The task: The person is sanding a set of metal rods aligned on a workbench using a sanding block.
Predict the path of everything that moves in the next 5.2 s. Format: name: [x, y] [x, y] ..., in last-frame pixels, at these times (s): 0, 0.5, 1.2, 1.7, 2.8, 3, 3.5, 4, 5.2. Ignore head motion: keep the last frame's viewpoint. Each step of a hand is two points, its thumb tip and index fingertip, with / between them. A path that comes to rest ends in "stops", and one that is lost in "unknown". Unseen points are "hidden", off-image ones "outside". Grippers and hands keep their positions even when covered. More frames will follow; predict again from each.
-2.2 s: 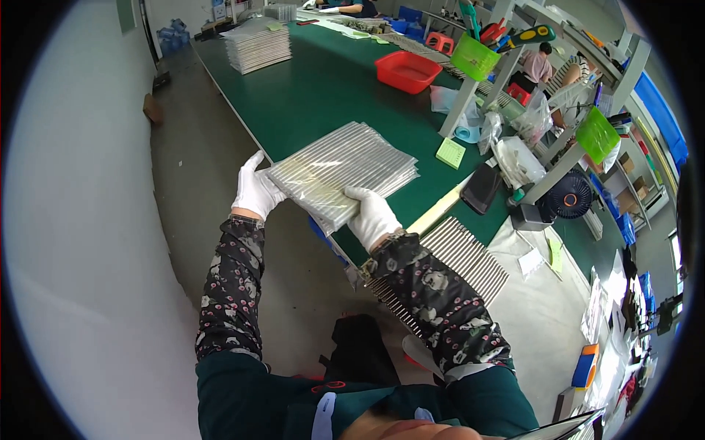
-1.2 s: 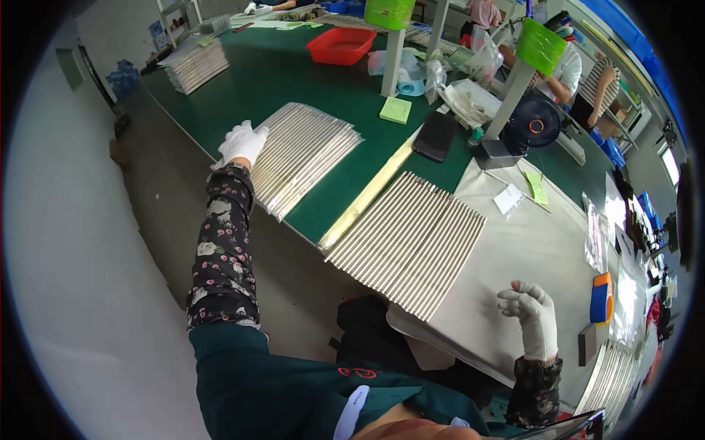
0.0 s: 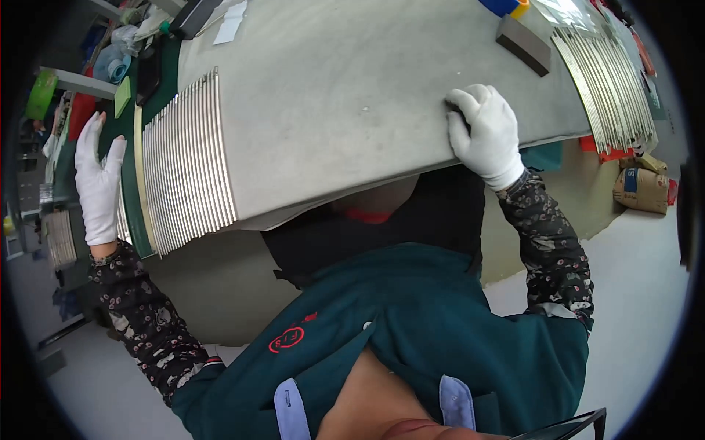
left hand: [113, 139]/[98, 116] [195, 78]/[201, 26] [268, 64]/[258, 34] [300, 52]/[288, 17] [264, 46]/[267, 17] [259, 44]/[262, 13] [286, 63]/[278, 29] outside [325, 51]/[328, 17]
right hand: [454, 111]/[451, 99] [432, 93]/[435, 85] [444, 110]/[445, 102] unknown

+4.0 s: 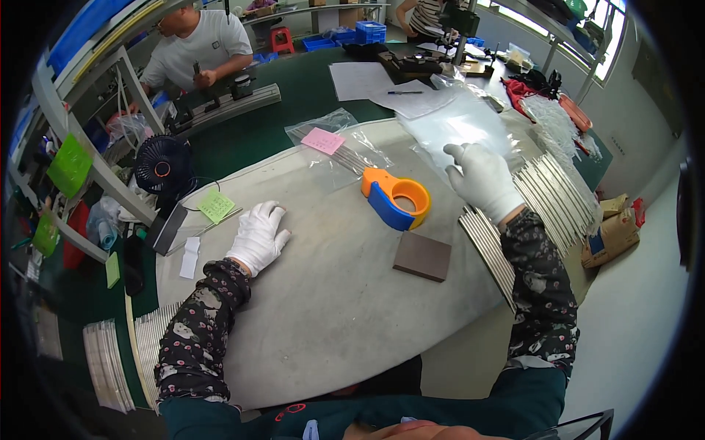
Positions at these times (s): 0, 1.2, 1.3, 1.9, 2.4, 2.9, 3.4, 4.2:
pen with blue cap: [405, 92] [405, 115] [401, 116] [433, 125] [454, 127] [274, 208] [158, 274] [163, 275]
printed paper sheet: [410, 99] [418, 115] [414, 114] [420, 112] [429, 117] stops
left hand: [285, 238]/[278, 214] [284, 294]/[284, 264] [282, 293]/[282, 263] [278, 288]/[279, 256] [287, 271]/[286, 243] [311, 260]/[304, 238] [311, 267]/[320, 248] [306, 288]/[298, 262]
right hand: [452, 170]/[450, 157] [408, 111]/[408, 113] [406, 114]/[405, 115] [404, 131]/[407, 133] [423, 132]/[431, 126] [303, 227]/[283, 225] [188, 278]/[180, 274] [405, 218]/[423, 194]

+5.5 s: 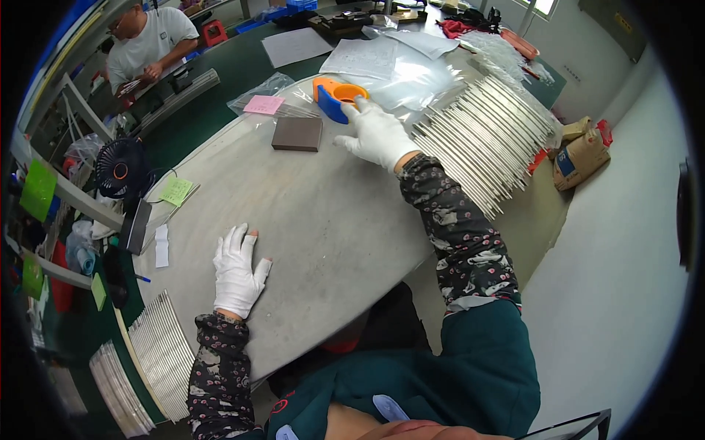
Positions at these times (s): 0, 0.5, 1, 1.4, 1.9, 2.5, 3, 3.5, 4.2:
large bunch of metal rods: hidden [461, 159] [461, 159] [461, 159] [461, 159] [456, 162] [446, 166] [420, 199] [322, 286]
right hand: [344, 139]/[353, 105] [466, 137]/[481, 143] [460, 136]/[481, 143] [461, 135]/[479, 142] [458, 137]/[475, 143] [454, 138]/[470, 151] [440, 144]/[462, 153] [414, 162]/[439, 167] [303, 239]/[319, 239]

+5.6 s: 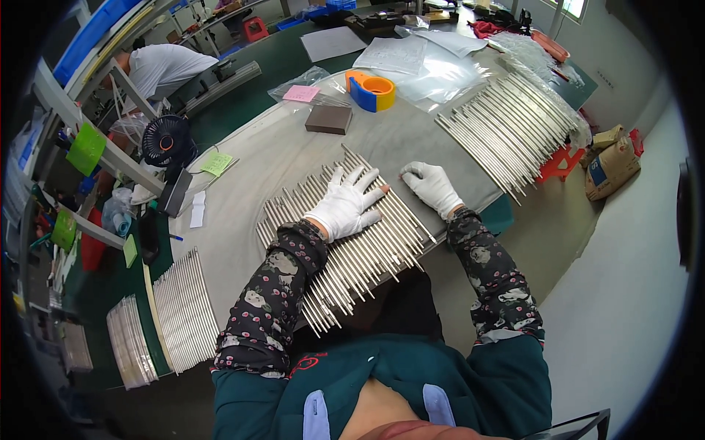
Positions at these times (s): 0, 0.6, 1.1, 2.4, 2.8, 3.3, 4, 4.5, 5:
large bunch of metal rods: [347, 236] [350, 234] [353, 237] [361, 244] [366, 243] [362, 244] [354, 244] [351, 242] [347, 245]
left hand: [375, 217]/[383, 188] [390, 205]/[394, 178] [383, 227]/[389, 191] [365, 156]/[365, 135] [375, 168]/[383, 146] [349, 180]/[357, 154] [316, 192]/[326, 162] [305, 276]/[316, 242] [307, 293]/[319, 249]
right hand: [403, 176]/[400, 174] [405, 174]/[402, 171] [408, 175]/[404, 173] [446, 227]/[448, 203] [446, 248]/[458, 213] [453, 250]/[461, 220] [398, 326]/[388, 318] [360, 354]/[348, 349] [336, 358]/[323, 351]

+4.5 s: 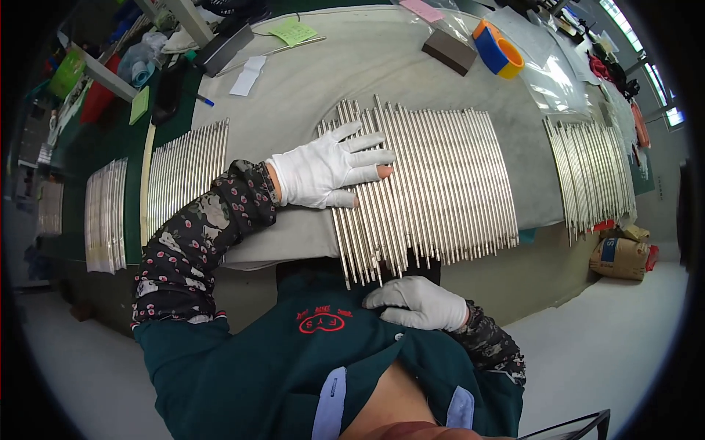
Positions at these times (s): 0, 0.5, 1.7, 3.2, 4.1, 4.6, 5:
large bunch of metal rods: [419, 189] [413, 190] [408, 195] [428, 184] [383, 192] stops
left hand: [355, 205]/[386, 171] [353, 226]/[388, 182] [376, 135]/[395, 105] [366, 136]/[382, 111] [321, 257]/[351, 212] [324, 256]/[359, 205] [317, 256]/[349, 208]
right hand: [383, 317]/[368, 304] [355, 312]/[338, 297] [370, 306]/[352, 285] [368, 308]/[330, 282] [359, 263]/[361, 205] [480, 202]/[502, 167] [422, 233]/[441, 175]

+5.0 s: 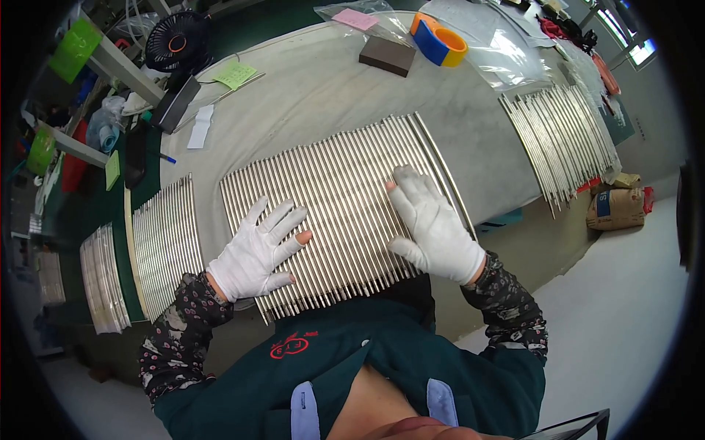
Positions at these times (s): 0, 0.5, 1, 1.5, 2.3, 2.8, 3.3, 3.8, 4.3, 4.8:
large bunch of metal rods: [336, 214] [350, 213] [358, 212] [358, 212] [358, 212] [358, 212] [396, 213] [398, 210] [386, 219] [350, 202]
small bunch of metal rods: hidden [531, 153] [518, 154] [489, 160] [491, 162] [456, 178] [470, 177] [467, 180] [466, 177] [467, 169]
left hand: [294, 284]/[314, 234] [288, 283]/[306, 235] [287, 282]/[308, 233] [294, 281]/[310, 231] [293, 278]/[309, 232] [360, 227]/[393, 173] [444, 109]/[448, 89] [446, 126]/[460, 109] [439, 138]/[453, 106] [325, 212]/[330, 162]
right hand: [390, 244]/[398, 183] [477, 167]/[496, 137] [492, 164]/[518, 150] [496, 164]/[516, 149] [511, 152]/[519, 154] [486, 168]/[490, 165] [514, 258]/[522, 231] [498, 238]/[513, 212] [527, 243]/[513, 217] [527, 180]/[521, 168]

